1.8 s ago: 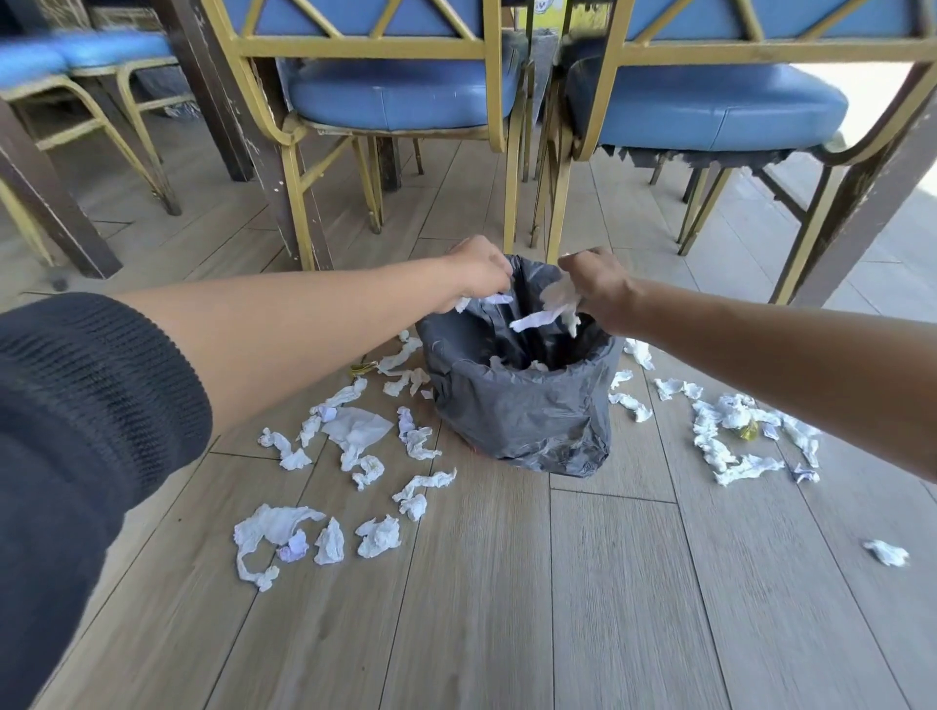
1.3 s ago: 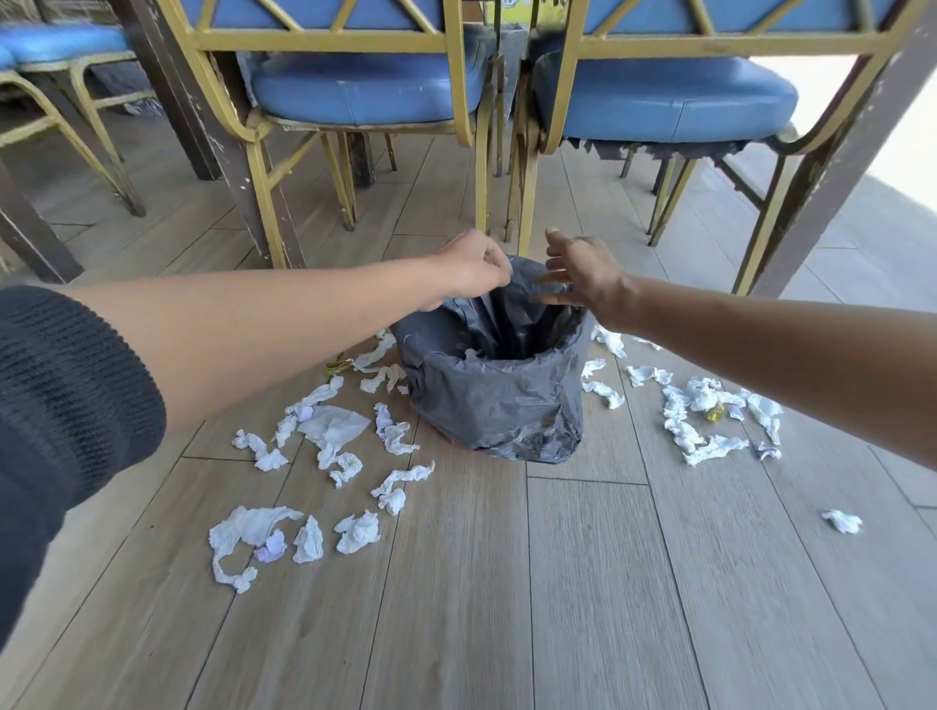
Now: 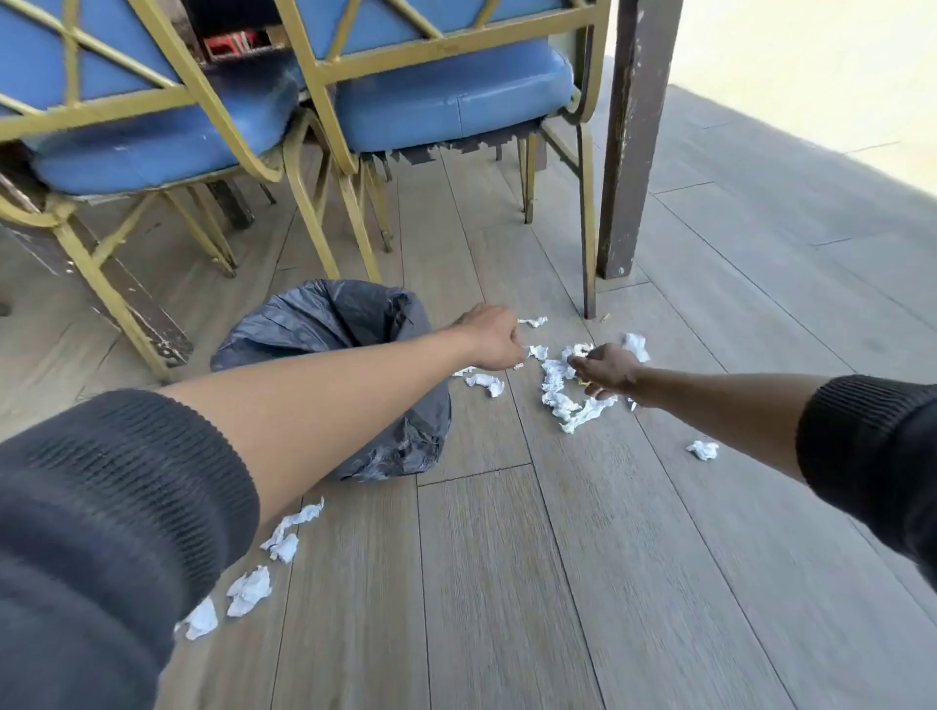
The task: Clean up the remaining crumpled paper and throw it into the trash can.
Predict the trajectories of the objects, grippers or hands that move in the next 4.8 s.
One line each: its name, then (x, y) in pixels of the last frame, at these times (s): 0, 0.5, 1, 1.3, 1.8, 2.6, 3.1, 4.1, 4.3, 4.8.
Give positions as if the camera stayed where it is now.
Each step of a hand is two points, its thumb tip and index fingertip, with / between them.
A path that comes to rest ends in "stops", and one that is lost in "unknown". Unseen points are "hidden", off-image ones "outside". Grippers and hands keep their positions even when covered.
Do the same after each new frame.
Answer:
crumpled white tissue: (486, 382) (489, 381) (493, 380) (502, 392) (494, 401) hidden hidden hidden hidden hidden
small twisted white tissue: (463, 372) (463, 372) (463, 372) (463, 372) (463, 372) (477, 352) (469, 359) (524, 394) hidden hidden
crumpled white tissue: (561, 404) (561, 404) (561, 404) (561, 404) (558, 401) (586, 389) hidden hidden hidden hidden
twisted white tissue strip: (589, 413) (589, 413) (589, 413) (589, 413) (589, 413) (589, 413) (589, 413) (590, 419) (627, 443) hidden
left hand: (512, 351)/(509, 363) (503, 379)/(502, 374) (493, 406)/(491, 370) (493, 399)/(501, 384) (488, 398)/(490, 391) (472, 372)/(476, 372) (467, 376)/(455, 367) (531, 391)/(517, 389) (547, 388)/(538, 381) (552, 396)/(542, 392)
right hand: (570, 356)/(582, 382) (573, 387)/(580, 394) (608, 404)/(610, 400) (608, 406)/(607, 402) (557, 410)/(570, 395) (597, 395)/(594, 389) (599, 391)/(617, 406) (588, 431)/(602, 438) (640, 440)/(644, 444) (699, 460)/(716, 466)

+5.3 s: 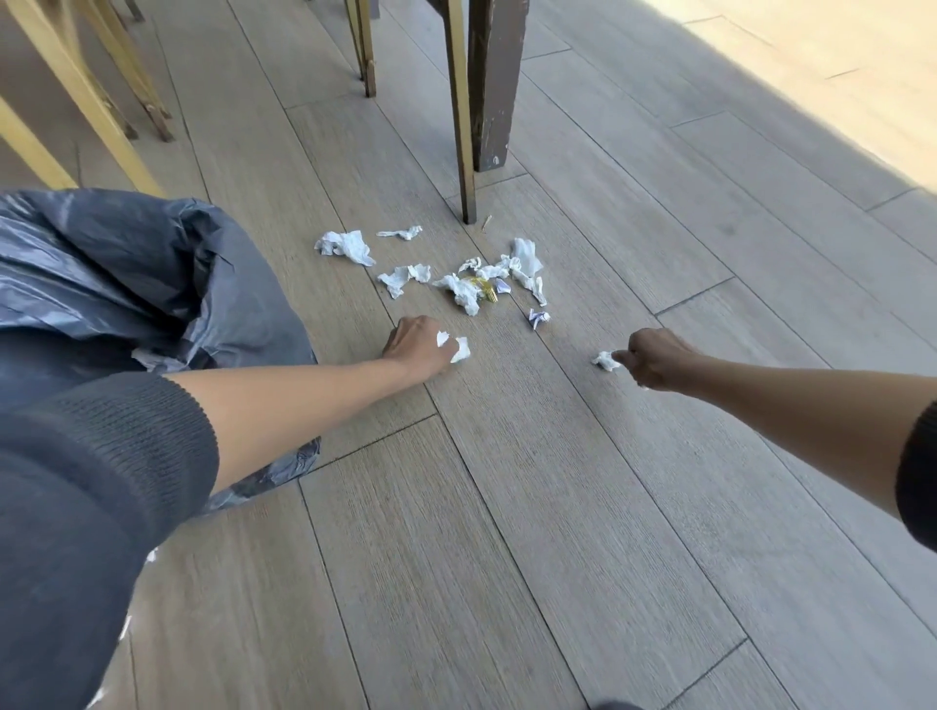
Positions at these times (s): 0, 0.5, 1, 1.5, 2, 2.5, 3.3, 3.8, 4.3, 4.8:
crumpled white tissue wad: (461, 293) (461, 293) (466, 289) (468, 308) (420, 320) (319, 229) outside hidden hidden hidden
left hand: (451, 343)/(434, 358) (450, 339)/(432, 328) (461, 317)/(455, 300) (459, 313)/(447, 307) (416, 286)/(402, 311) (353, 255)/(312, 249) outside (39, 181)/(49, 197) (339, 215)/(331, 197) (371, 263)/(343, 228)
right hand: (612, 353)/(637, 368) (601, 361)/(613, 350) (572, 355)/(586, 356) (598, 368)/(615, 365) (521, 325)/(542, 321) (373, 253)/(396, 250) (78, 272)/(89, 222) (161, 186)/(164, 192) (409, 232)/(413, 240) (496, 285)/(488, 290)

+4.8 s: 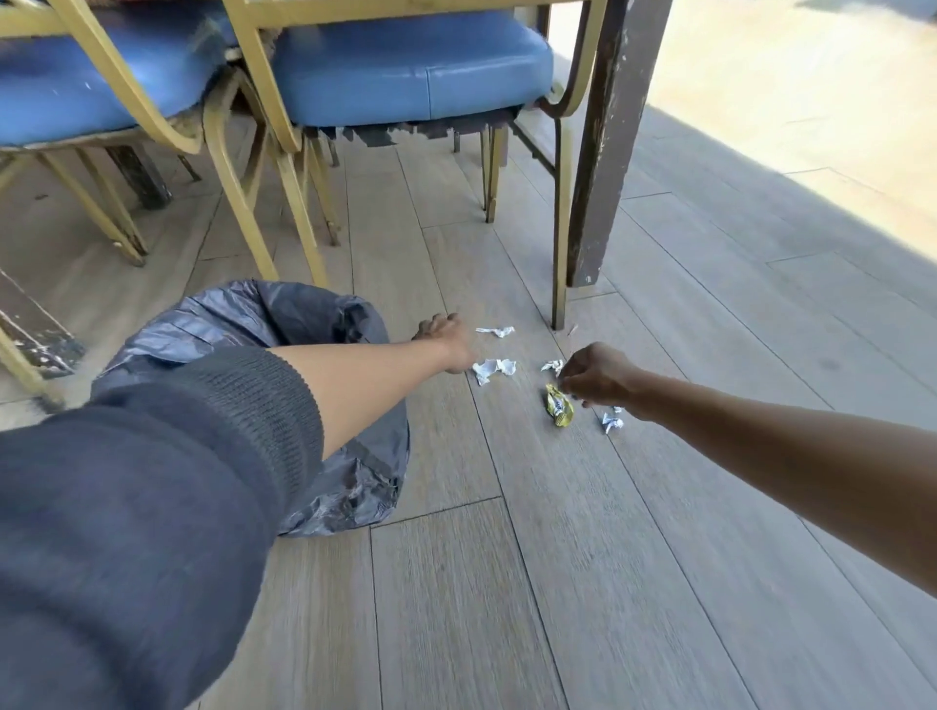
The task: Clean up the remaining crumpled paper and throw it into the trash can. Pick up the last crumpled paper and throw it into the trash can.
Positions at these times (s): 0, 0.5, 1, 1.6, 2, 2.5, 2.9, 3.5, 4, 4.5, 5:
crumpled white tissue: (444, 333) (438, 328) (444, 346) (463, 389) (457, 397) hidden hidden hidden hidden hidden hidden
small crumpled white tissue: (493, 369) (493, 369) (493, 369) (493, 369) (494, 367) (501, 395) hidden hidden hidden hidden hidden
crumpled yellow wrapper: (558, 405) (558, 405) (558, 405) (558, 405) (558, 405) (558, 405) (558, 405) (558, 405) (593, 440) (648, 388) hidden
twisted white tissue: (553, 366) (553, 366) (553, 366) (553, 366) (553, 366) (553, 366) (553, 366) (553, 366) (553, 366) (572, 375) (570, 375)
left hand: (467, 353)/(451, 323) (465, 360)/(459, 329) (450, 369)/(451, 368) (456, 398)/(449, 384) (447, 402)/(440, 392) (472, 349)/(461, 360) (496, 348)/(508, 321) (504, 359)/(493, 360) (519, 371)/(528, 346) (544, 382)/(552, 370) (535, 396)/(524, 391)
right hand: (570, 386)/(563, 390) (560, 401)/(554, 407) (553, 402)/(547, 406) (526, 396)/(522, 390) (503, 377)/(504, 353) (494, 394)/(503, 396) (528, 401)/(513, 392) (551, 367)/(562, 381) (583, 398)/(597, 420) (629, 387)/(647, 391) (606, 413)/(624, 407)

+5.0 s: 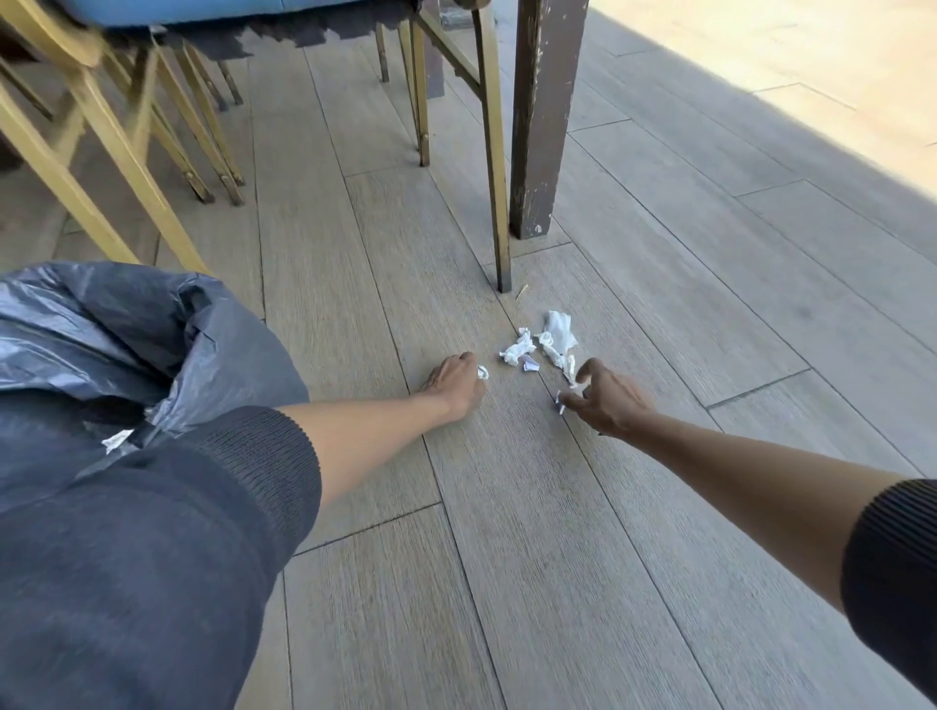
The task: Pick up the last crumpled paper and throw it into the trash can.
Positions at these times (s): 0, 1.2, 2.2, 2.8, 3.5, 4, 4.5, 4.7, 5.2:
twisted white tissue: (517, 348) (496, 375) (245, 308) outside hidden hidden hidden hidden hidden
tiny white paper scrap: (530, 365) (530, 365) (530, 365) (530, 365) (530, 365) (530, 365) (530, 365) (530, 365) (531, 384)
left hand: (477, 377)/(465, 370) (501, 376)/(481, 376) (268, 337)/(263, 331) outside (117, 282)/(131, 289) (402, 326)/(402, 317) (482, 370)/(487, 356) (495, 381)/(507, 367) (530, 391)/(536, 380)
right hand: (558, 392)/(579, 383) (567, 407)/(576, 424) (261, 270)/(305, 331) (32, 295)/(83, 320) (170, 232)/(210, 284) (496, 287)/(507, 327) (603, 367)/(596, 380) (596, 391)/(592, 387) (556, 372)/(576, 362)

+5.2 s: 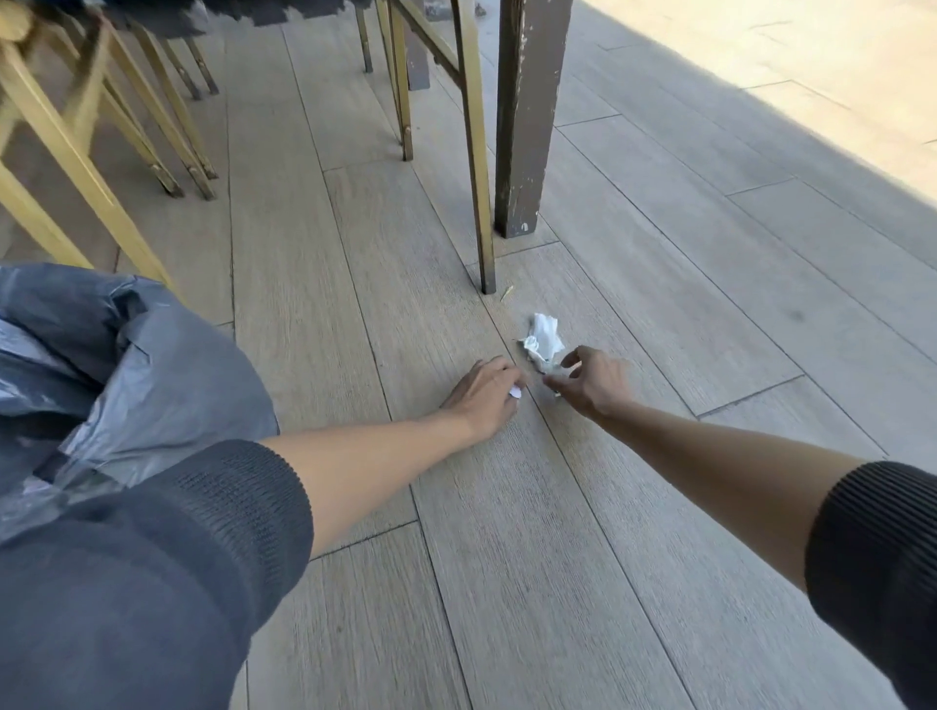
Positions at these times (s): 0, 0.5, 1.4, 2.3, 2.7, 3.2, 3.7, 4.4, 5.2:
tiny white paper scrap: (515, 391) (495, 346) hidden hidden hidden hidden hidden hidden hidden
folded white tissue: (543, 338) (543, 338) (489, 403) outside hidden hidden hidden hidden hidden
small twisted tissue strip: (555, 375) (541, 393) (549, 387) outside hidden hidden hidden hidden hidden
left hand: (513, 399)/(521, 387) (482, 346)/(497, 337) (460, 405)/(485, 407) outside outside outside outside outside outside
right hand: (541, 379)/(562, 368) (554, 398)/(573, 402) (563, 354)/(548, 371) outside outside outside outside outside outside

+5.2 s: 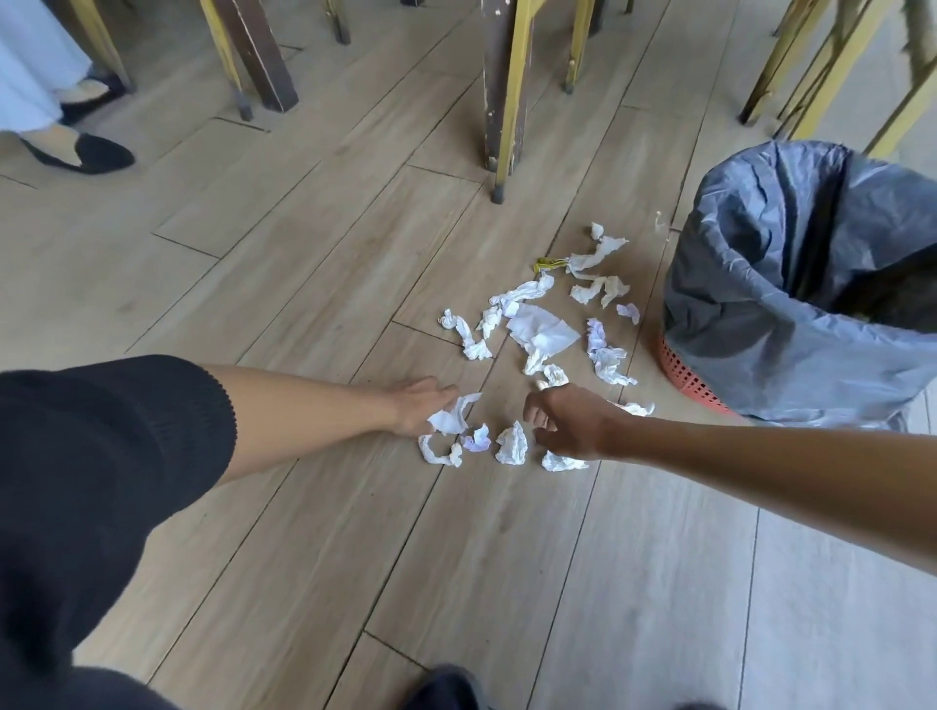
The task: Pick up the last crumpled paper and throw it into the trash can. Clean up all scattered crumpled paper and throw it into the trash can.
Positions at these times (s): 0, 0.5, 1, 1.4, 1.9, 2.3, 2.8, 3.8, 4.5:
long curved white tissue: (448, 422) (447, 410) (442, 408) (479, 401) (448, 465) (459, 438) (488, 422) (481, 440) hidden
small lavender paper wad: (476, 439) (476, 439) (476, 439) (476, 439) (480, 440) (501, 408) (545, 404) (539, 424) (600, 340)
crumpled white tissue ball: (564, 461) (564, 461) (564, 461) (564, 461) (561, 454) (572, 452) (601, 421) (622, 462) (658, 347)
curled white tissue: (550, 376) (550, 376) (550, 376) (550, 376) (550, 376) (550, 376) (553, 379) (539, 408) hidden
left hand: (427, 425)/(442, 405) (435, 404)/(445, 384) (469, 392)/(434, 393) (492, 416)/(484, 411) (481, 444)/(465, 430) (500, 409)/(474, 408) (537, 407)/(518, 397) (524, 426)/(515, 418) (568, 343)/(560, 335)
right hand: (543, 428)/(533, 422) (525, 435)/(516, 417) (511, 449)/(512, 441) (573, 396)/(559, 408) (560, 458)/(561, 434) (577, 459)/(574, 450) (600, 447)/(627, 421) (612, 443)/(626, 449) (643, 356)/(667, 364)

